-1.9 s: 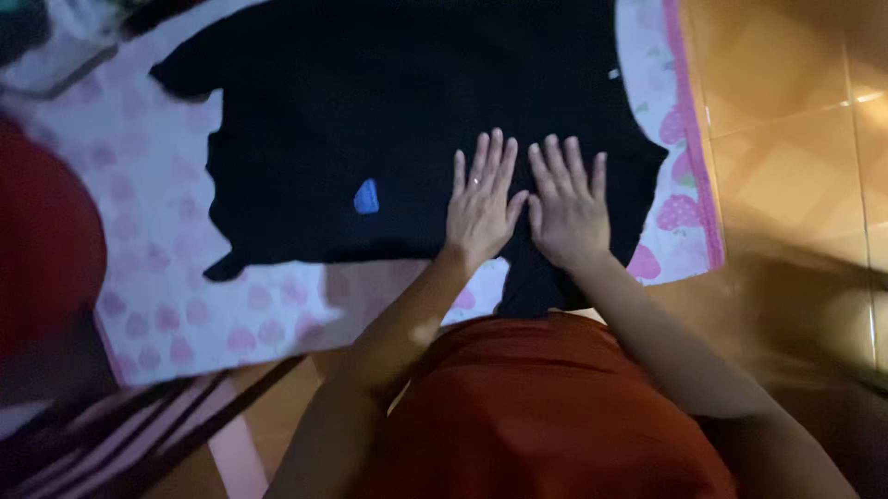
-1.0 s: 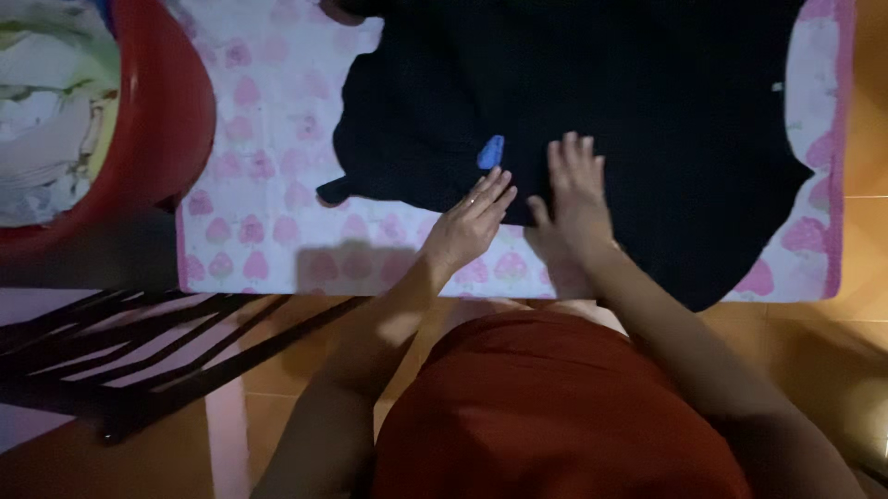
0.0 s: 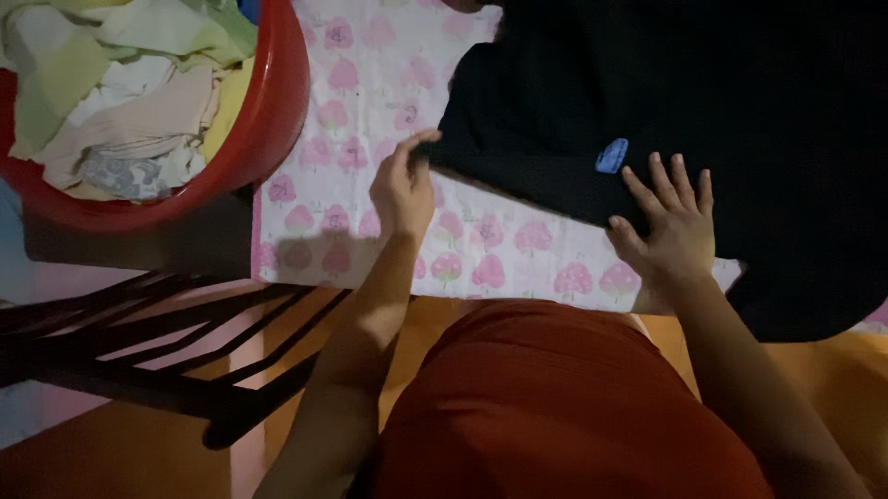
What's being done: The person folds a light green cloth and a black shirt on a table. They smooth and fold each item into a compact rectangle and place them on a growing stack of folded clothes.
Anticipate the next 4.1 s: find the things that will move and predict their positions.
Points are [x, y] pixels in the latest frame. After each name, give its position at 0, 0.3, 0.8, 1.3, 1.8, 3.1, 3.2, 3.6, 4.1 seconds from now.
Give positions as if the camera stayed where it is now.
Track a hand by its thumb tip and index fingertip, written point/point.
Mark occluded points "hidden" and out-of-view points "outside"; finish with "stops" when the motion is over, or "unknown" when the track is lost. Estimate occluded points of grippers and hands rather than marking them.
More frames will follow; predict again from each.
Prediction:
black shirt: [694, 89] [693, 85] [693, 78] [691, 71] [688, 73] [690, 90] [695, 91] [689, 96] [693, 74]
left hand: [422, 159]/[430, 137] [435, 115]/[427, 110] [422, 148]/[410, 134] [442, 49]/[429, 56] [413, 75]/[402, 94] [424, 156]/[408, 164] [425, 156]/[410, 167] [428, 169]/[411, 172] [430, 153]/[409, 142]
right hand: [609, 218]/[627, 170] [612, 215]/[626, 170] [606, 217]/[626, 166] [604, 212]/[624, 162] [605, 214]/[624, 161] [620, 245]/[631, 192] [603, 238]/[602, 187] [686, 238]/[663, 195] [658, 213]/[663, 170]

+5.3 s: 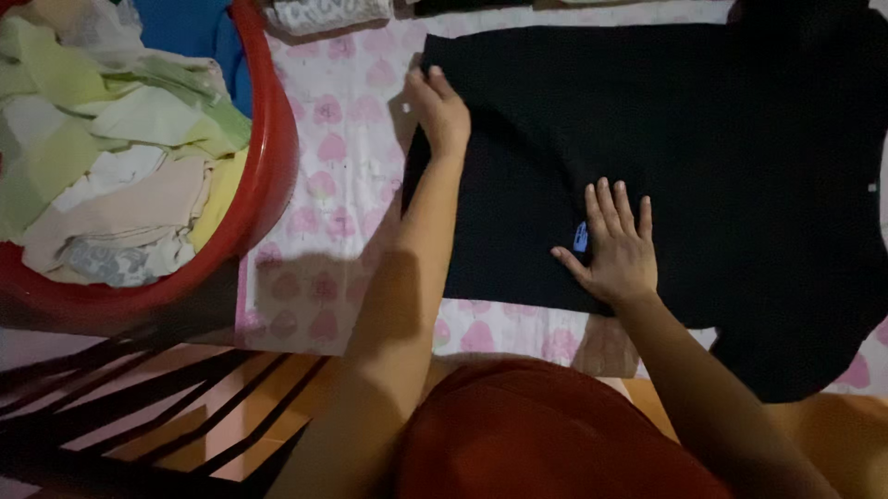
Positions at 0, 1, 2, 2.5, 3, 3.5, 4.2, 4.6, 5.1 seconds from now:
black shirt: [659, 166] [662, 175] [654, 182] [650, 178] [652, 173] [670, 145] [650, 132] [653, 151] [653, 151]
left hand: [436, 65]/[423, 60] [461, 119]/[454, 117] [419, 176]/[405, 168] [419, 172]/[410, 167] [406, 177]/[397, 165] [421, 172]/[412, 165] [430, 68]/[420, 70] [578, 162]/[567, 111] [470, 133]/[461, 88]
right hand: [550, 252]/[590, 187] [550, 254]/[591, 189] [567, 240]/[584, 222] [575, 233]/[585, 227] [592, 235]/[589, 225] [578, 204]/[585, 184] [529, 192]/[545, 135] stops

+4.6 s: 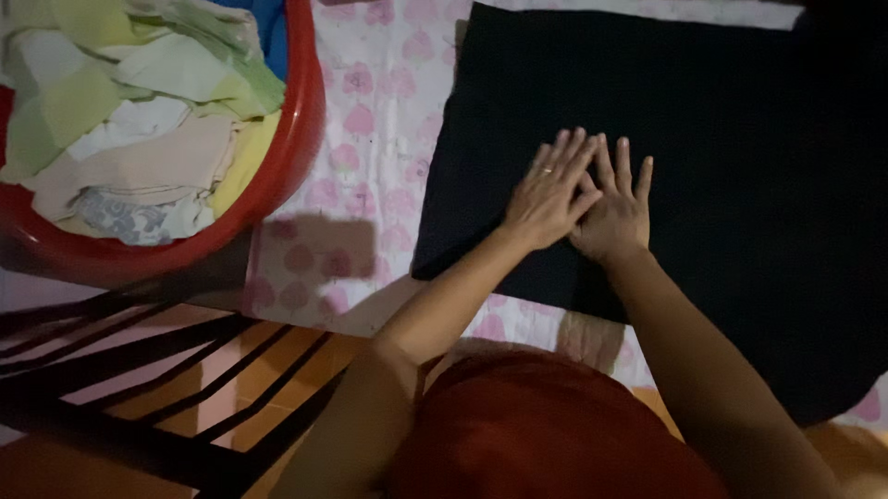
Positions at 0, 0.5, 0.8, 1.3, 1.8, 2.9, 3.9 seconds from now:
black shirt: [673, 159] [673, 159] [673, 159] [673, 159] [673, 159] [703, 136] [681, 139]
left hand: [598, 185]/[593, 130] [488, 140]/[483, 92] [593, 198]/[586, 149] [594, 201]/[607, 157] [628, 193]/[637, 161] outside outside/[469, 8]
right hand: [548, 206]/[570, 145] [544, 209]/[567, 151] [563, 216]/[578, 160] [708, 305]/[717, 286] [728, 319]/[762, 294] [818, 22]/outside [838, 19]/[850, 5]

